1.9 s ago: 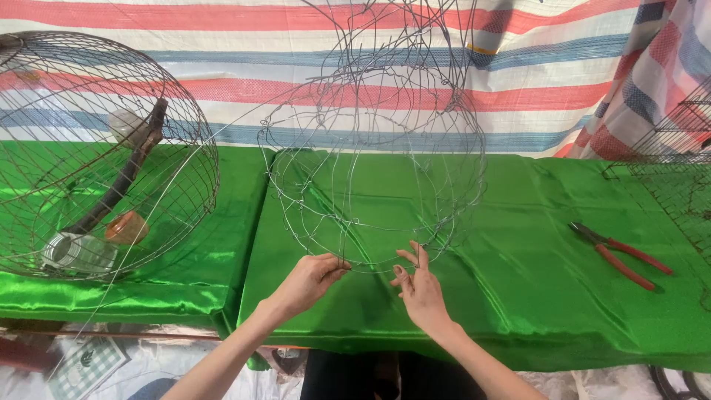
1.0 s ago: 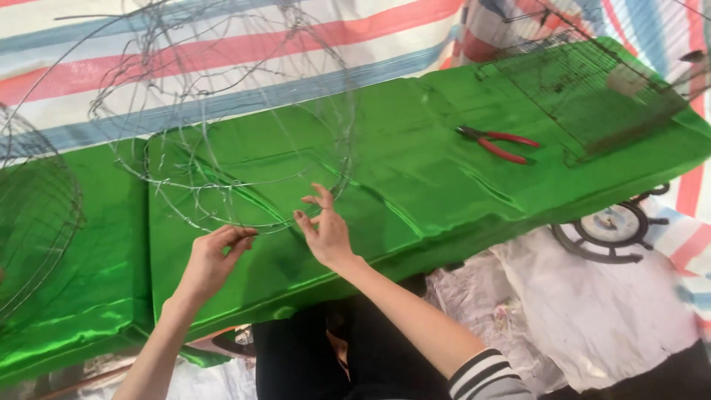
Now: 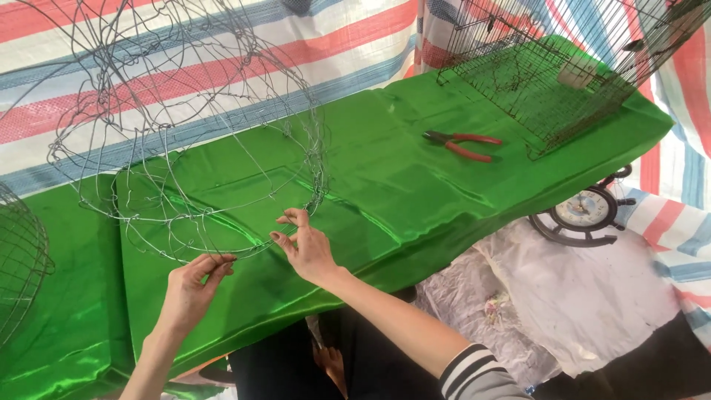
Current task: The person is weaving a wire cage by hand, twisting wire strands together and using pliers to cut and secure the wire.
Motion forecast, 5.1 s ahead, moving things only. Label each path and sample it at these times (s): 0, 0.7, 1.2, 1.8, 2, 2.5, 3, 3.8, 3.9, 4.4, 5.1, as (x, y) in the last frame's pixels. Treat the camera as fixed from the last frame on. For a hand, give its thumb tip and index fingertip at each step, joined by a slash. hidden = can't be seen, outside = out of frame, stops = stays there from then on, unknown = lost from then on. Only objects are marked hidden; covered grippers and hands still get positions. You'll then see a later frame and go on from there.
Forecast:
unfinished silver wire cage frame: (196, 133) (202, 140) (206, 137) (209, 138) (209, 135) (217, 139) (217, 140) (218, 142) (216, 143) (219, 142) (225, 144)
left hand: (229, 270)/(233, 260) (233, 268)/(238, 266) (237, 269)/(244, 268) (236, 269)/(243, 269) (236, 270)/(243, 270) (241, 270)/(246, 270) (240, 275)/(245, 266) (237, 281)/(242, 269) (234, 281)/(239, 271) (230, 277)/(235, 268) (233, 278)/(237, 264)
right hand: (273, 234)/(291, 211) (274, 231)/(290, 211) (287, 237)/(301, 205) (289, 237)/(297, 215) (290, 238)/(294, 220) (277, 256)/(284, 239) (282, 262)/(287, 230) (316, 256)/(309, 227) (313, 253)/(305, 232) (303, 248)/(302, 243) (306, 248)/(305, 245)

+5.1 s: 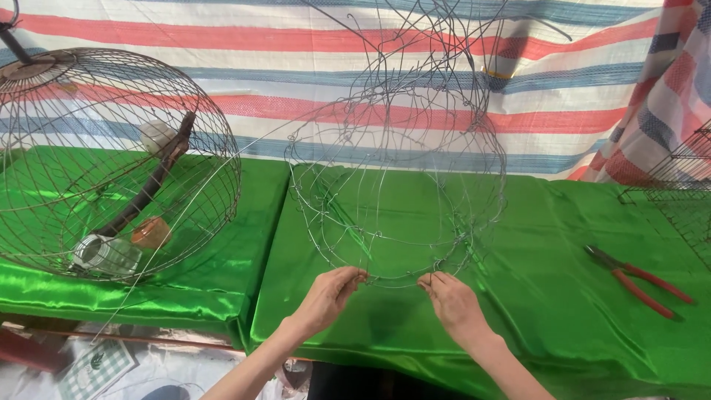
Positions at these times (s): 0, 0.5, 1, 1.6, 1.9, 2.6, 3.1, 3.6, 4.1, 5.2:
left hand: (359, 283)/(367, 273) (359, 287)/(367, 280) (365, 288)/(370, 282) (365, 287)/(370, 280) (365, 287)/(370, 280) (364, 289)/(369, 282) (362, 286)/(367, 283) (362, 285)/(367, 283) (338, 280)/(344, 271) (331, 270)/(335, 260)
right hand: (423, 288)/(422, 283) (427, 288)/(425, 277) (429, 291)/(428, 269) (429, 289)/(426, 272) (431, 286)/(431, 277) (437, 286)/(427, 277) (439, 281)/(429, 278) (438, 282)/(427, 280) (438, 285)/(430, 274) (435, 286)/(429, 279)

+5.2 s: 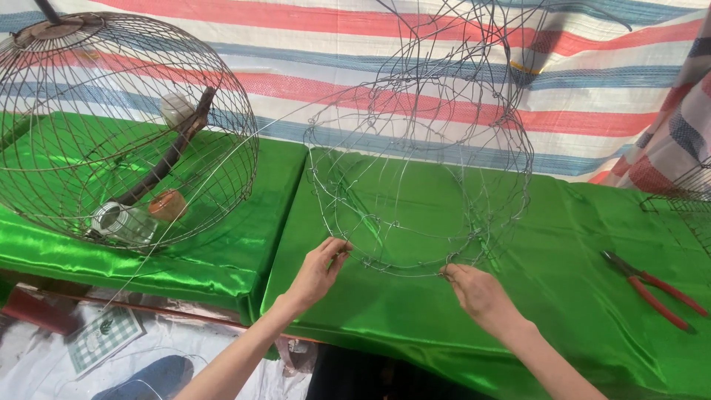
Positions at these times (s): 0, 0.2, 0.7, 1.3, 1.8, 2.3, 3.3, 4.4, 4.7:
left hand: (346, 257)/(350, 247) (345, 255)/(350, 244) (349, 255)/(356, 243) (365, 213)/(377, 214) (361, 208)/(376, 217) (366, 211)/(376, 215) (350, 252)/(364, 235) (383, 242)/(392, 239) (384, 242)/(394, 241)
right hand: (448, 280)/(443, 272) (453, 283)/(447, 259) (403, 273)/(401, 249) (386, 223)/(387, 219) (383, 228)/(386, 223) (384, 226)/(381, 221) (374, 218)/(378, 233) (457, 213)/(441, 210) (460, 217)/(461, 203)

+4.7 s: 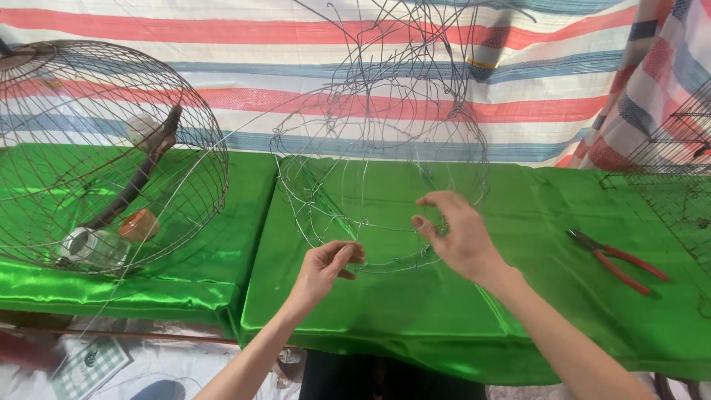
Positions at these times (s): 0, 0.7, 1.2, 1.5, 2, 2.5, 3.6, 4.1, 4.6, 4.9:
unfinished silver wire cage frame: (382, 156) (380, 156) (378, 156) (382, 158) (386, 163) (385, 161) (374, 158) (383, 166) (383, 171) (387, 170)
left hand: (351, 247)/(362, 246) (351, 242)/(363, 254) (350, 242)/(363, 253) (349, 250)/(359, 251) (354, 229)/(337, 196) (351, 217)/(352, 210) (304, 196)/(314, 191) (319, 195)/(284, 167) (291, 164)/(268, 132) (291, 159)/(281, 134)
right hand: (415, 216)/(418, 203) (414, 212)/(415, 225) (412, 212)/(413, 223) (410, 225)/(419, 199) (361, 274)/(356, 254) (358, 259)/(349, 251) (446, 242)/(431, 234) (483, 164)/(487, 158) (489, 147)/(491, 138) (476, 154)/(481, 143)

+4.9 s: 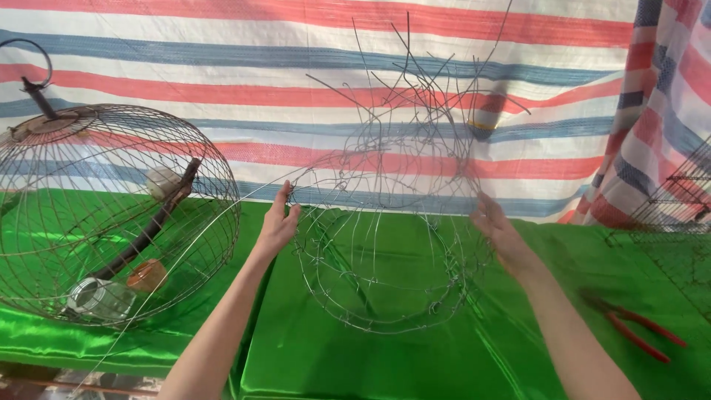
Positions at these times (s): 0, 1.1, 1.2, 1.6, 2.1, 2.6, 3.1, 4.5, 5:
left hand: (297, 204)/(287, 179) (340, 185)/(337, 154) (345, 185)/(340, 153) (353, 176)/(345, 156) (348, 168)/(341, 154) (352, 178)/(340, 153) (317, 217)/(313, 201) (446, 215)/(429, 196) (444, 212)/(432, 199)
right hand: (474, 206)/(478, 192) (476, 176)/(479, 139) (451, 165)/(468, 138) (439, 177)/(449, 151) (445, 187)/(449, 157) (428, 168)/(446, 148) (450, 167)/(452, 152) (443, 169)/(438, 171) (439, 168)/(437, 168)

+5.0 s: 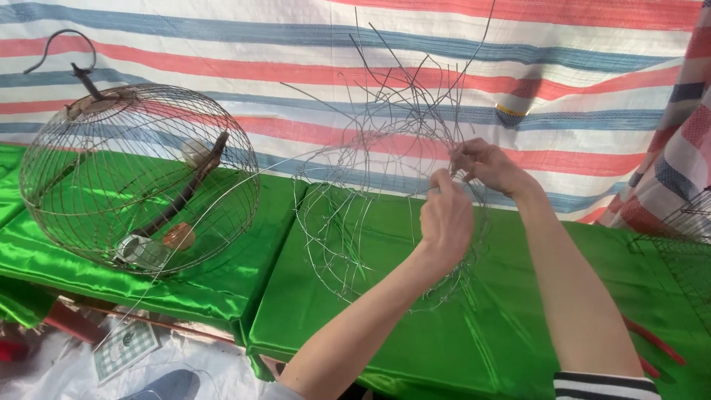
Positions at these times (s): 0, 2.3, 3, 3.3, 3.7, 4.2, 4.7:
unfinished silver wire cage frame: (392, 206) (376, 214) (393, 210) stops
left hand: (450, 205)/(439, 190) (317, 185)/(315, 169) (348, 157)/(341, 143) (357, 159)/(352, 142) (362, 163)/(357, 141) (358, 156)/(360, 140) (356, 152)/(354, 136)
right hand: (451, 160)/(451, 159) outside (434, 208)/(431, 190) (423, 211)/(428, 193) (421, 210)/(430, 197) (427, 207)/(431, 201) (428, 211)/(434, 204)

